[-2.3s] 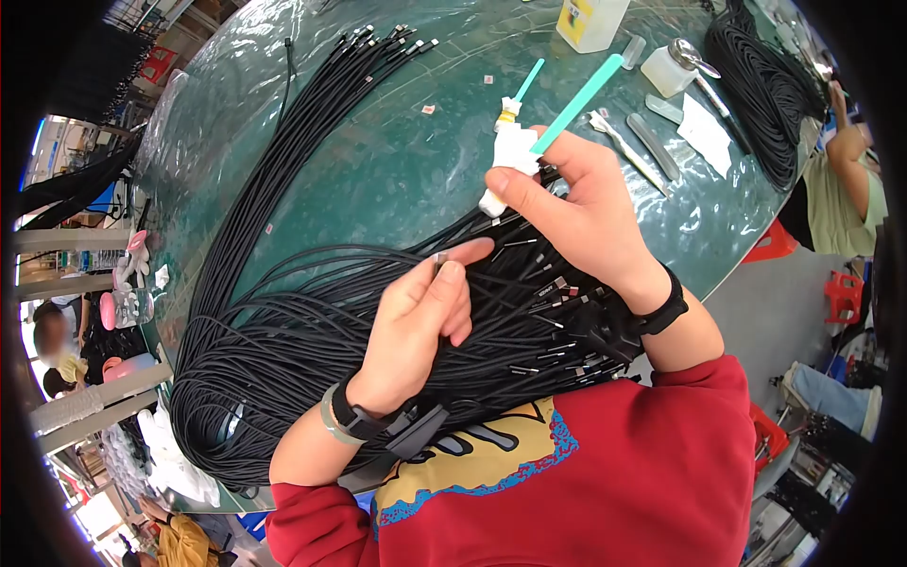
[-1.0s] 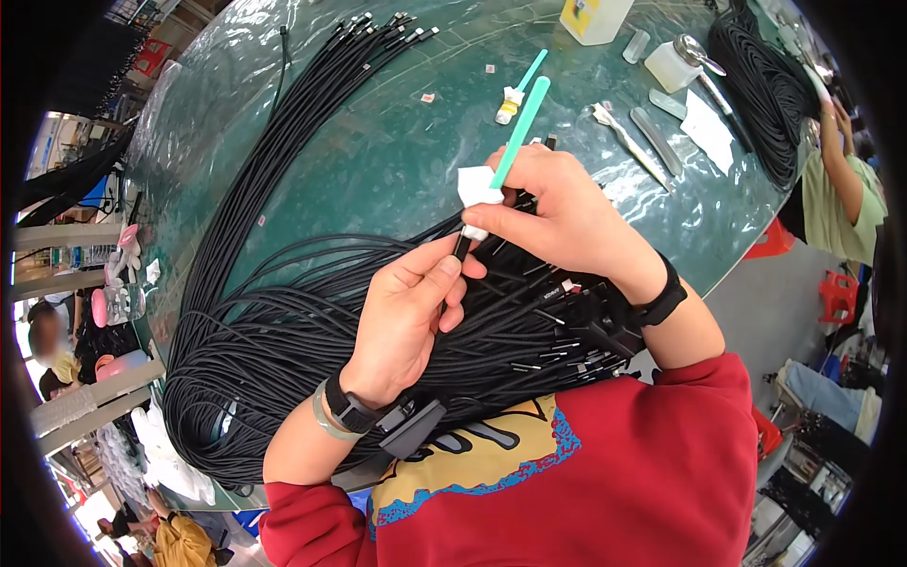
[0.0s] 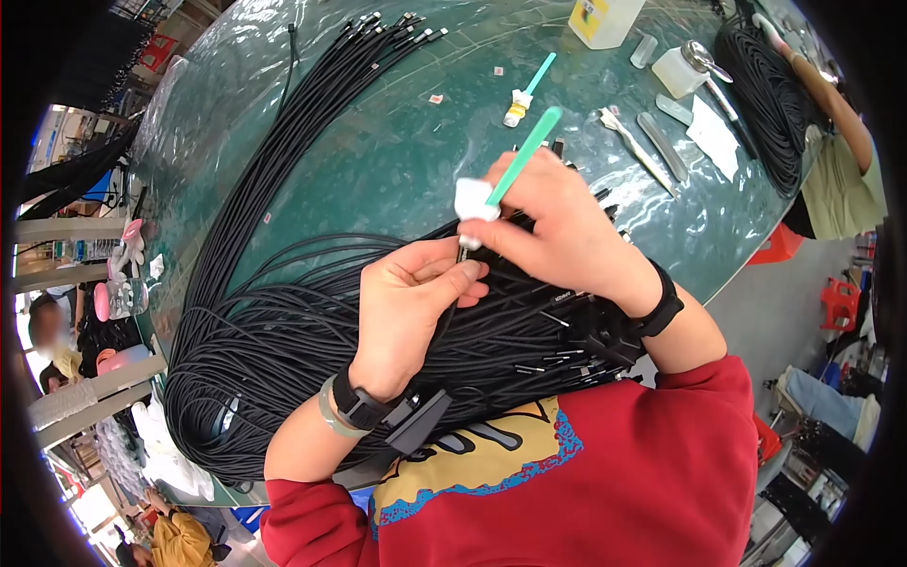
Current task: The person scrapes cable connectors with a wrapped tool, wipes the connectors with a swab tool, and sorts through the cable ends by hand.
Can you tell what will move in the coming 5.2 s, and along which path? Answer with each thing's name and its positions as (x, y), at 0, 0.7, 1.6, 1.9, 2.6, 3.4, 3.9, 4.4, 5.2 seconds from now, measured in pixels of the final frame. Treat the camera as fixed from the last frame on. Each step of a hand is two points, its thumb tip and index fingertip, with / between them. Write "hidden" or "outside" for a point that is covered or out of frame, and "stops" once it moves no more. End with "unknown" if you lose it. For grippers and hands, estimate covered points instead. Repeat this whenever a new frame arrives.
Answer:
green swab tool with large white wrap: (505, 183) (510, 167) (514, 182) (511, 172) (546, 136) (595, 127) stops
white wrapped scraper blade: (638, 150) (638, 150) (638, 150) (638, 150) (638, 150) (636, 152) (635, 154) (552, 224) (524, 246)
single black cable with connector: (462, 258) (465, 254) (462, 259) (457, 255) (461, 253) (465, 257) (450, 262) (430, 266) (435, 265)
left hand: (472, 267)/(474, 244) (472, 268)/(472, 249) (467, 265)/(471, 248) (470, 263)/(470, 246) (469, 269)/(469, 249) (464, 276)/(483, 256) (461, 277)/(476, 261) (435, 282)/(444, 274) (442, 287)/(446, 277)
right hand: (478, 226)/(484, 205) (484, 229)/(489, 207) (478, 234)/(485, 213) (478, 224)/(484, 199) (507, 182)/(517, 170) (553, 93)/(572, 92) (662, 178)/(672, 174) (542, 214)/(537, 218) (470, 260)/(476, 255)

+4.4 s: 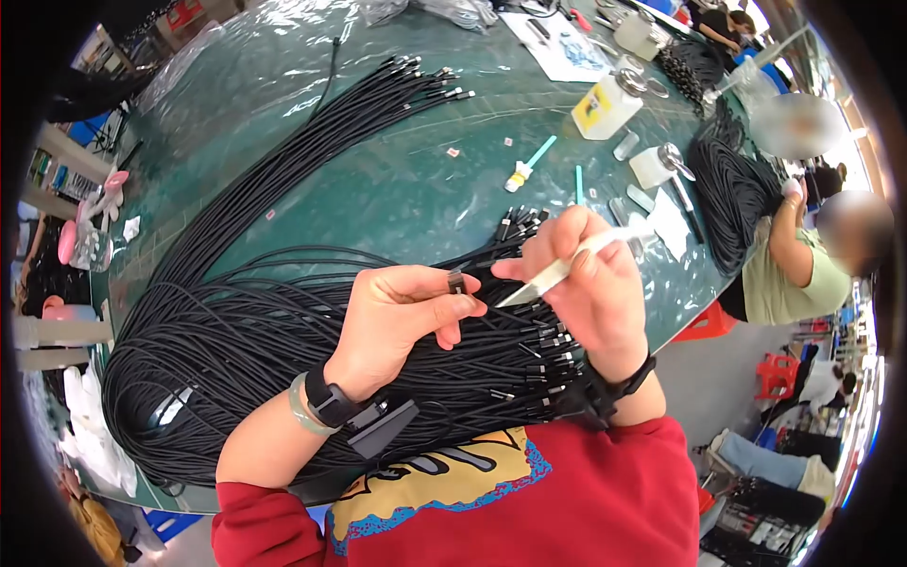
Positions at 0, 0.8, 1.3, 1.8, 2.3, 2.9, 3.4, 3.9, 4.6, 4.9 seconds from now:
white wrapped scraper blade: (574, 261) (545, 268) (548, 269) (557, 278) (565, 270) (583, 270) (553, 260) (580, 254) (570, 278) (572, 280)
left hand: (458, 299)/(466, 293) (461, 305)/(467, 296) (462, 306)/(470, 295) (463, 305)/(471, 294) (465, 306)/(467, 309) (461, 304)/(464, 303) (466, 310)/(472, 297) (456, 285)/(473, 273) stops
right hand: (580, 250)/(561, 257) (524, 274)/(510, 277) (514, 279)/(507, 279) (509, 287)/(507, 286) (520, 276)/(514, 285) (529, 266)/(517, 268) (500, 271)/(495, 252) (544, 259)/(527, 251) (513, 295)/(505, 285) (512, 293)/(502, 287)

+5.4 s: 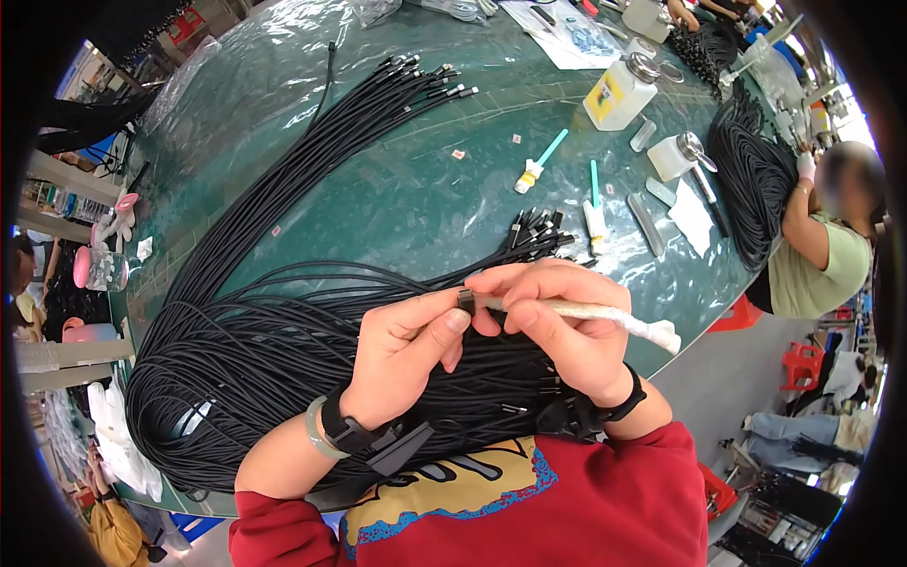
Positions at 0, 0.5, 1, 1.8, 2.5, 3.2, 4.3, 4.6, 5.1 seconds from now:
green swab tool with yellow band: (541, 162) (541, 162) (538, 157) (565, 219) (563, 229) (557, 237) (569, 244) (578, 232) (583, 233)
white wrapped scraper blade: (581, 312) (639, 211) (634, 223) (626, 239) stops
left hand: (458, 318)/(480, 293) (458, 309)/(483, 299) (461, 307)/(491, 300) (466, 307)/(499, 295) (470, 307)/(499, 298) (475, 317)/(488, 302) (473, 314)/(489, 302) (470, 301)/(492, 306) (466, 303)/(497, 310)
right hand: (518, 309)/(510, 309) (590, 262)/(596, 272) (529, 168)/(554, 168) (503, 279)/(514, 258) (508, 279)/(518, 261) (506, 283)/(515, 265) (513, 283)/(522, 265) (517, 276)/(525, 256) (516, 276)/(527, 258)

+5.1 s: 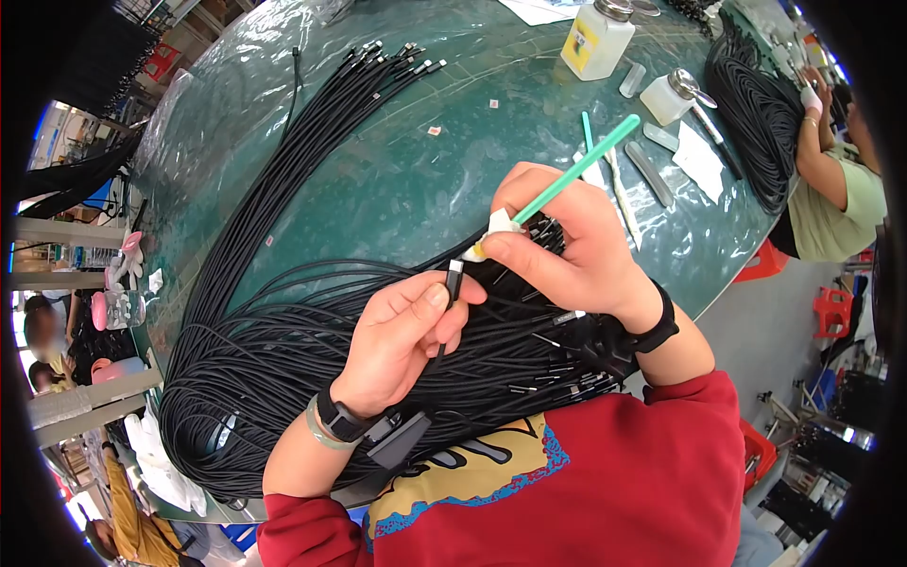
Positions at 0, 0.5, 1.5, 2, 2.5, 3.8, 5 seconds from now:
green swab tool with yellow band: (551, 191) (540, 210) (627, 154) (611, 149) (559, 136) (587, 164) (587, 164)
bunch of black cables: hidden hidden (268, 177) (306, 128) (195, 156) (410, 332) (390, 350)
left hand: (440, 287)/(480, 290) (444, 291)/(484, 281) (278, 220)/(269, 170) (315, 123)/(310, 108) (212, 168)/(235, 196) (458, 356)/(482, 368) (458, 381)/(488, 393)
right hand: (488, 250)/(497, 229) (482, 270)/(491, 249) (598, 205)/(613, 194) (607, 175)/(623, 170) (558, 189)/(526, 143) (356, 337)/(330, 275) (320, 374)/(338, 287)

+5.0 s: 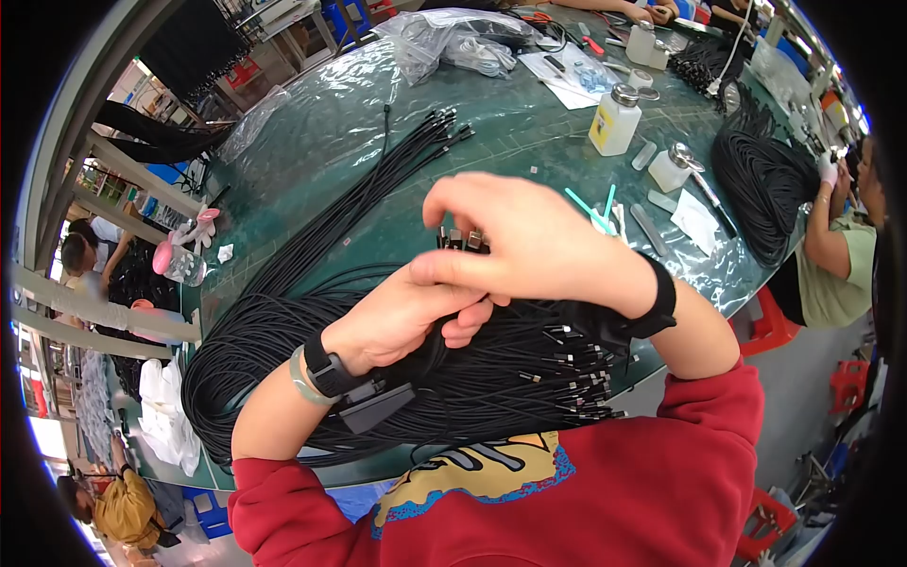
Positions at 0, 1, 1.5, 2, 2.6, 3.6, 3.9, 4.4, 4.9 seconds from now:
bunch of black cables: (456, 255) (451, 273) (413, 231) (370, 225) (375, 240) (394, 231) (404, 236) (380, 236) (374, 235)
left hand: (487, 282)/(503, 304) (477, 309)/(494, 303) (434, 220)/(453, 215) (395, 221)/(415, 203) (425, 240)/(428, 223) (411, 228)/(439, 212) (427, 226)/(453, 215) (405, 219)/(426, 217) (426, 234)/(434, 221)
right hand: (425, 246)/(436, 223) (405, 222)/(425, 254) (458, 245)/(456, 226) (436, 259)/(445, 266) (436, 275)/(435, 275) (423, 257)/(424, 254) (436, 254)/(430, 257) (430, 260)/(426, 272) (433, 259)/(426, 287)

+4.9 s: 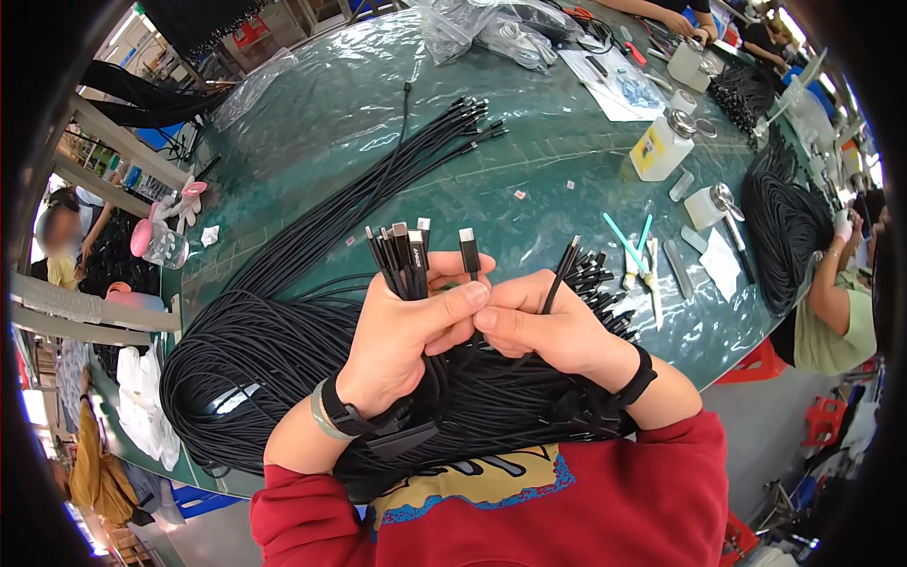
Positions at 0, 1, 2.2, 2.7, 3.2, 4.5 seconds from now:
bunch of black cables: (405, 275) (399, 289) (446, 282) (401, 277) (395, 280) (402, 280)
left hand: (478, 287)/(483, 264) (478, 304)/(477, 278) (477, 281)/(502, 255) (451, 272)/(470, 246) (466, 294)/(464, 256) (475, 282)/(472, 255)
right hand: (482, 319)/(467, 347) (469, 335)/(497, 334) (469, 306)/(475, 310) (478, 304)/(470, 302) (470, 339)/(466, 327) (471, 316)/(465, 317)

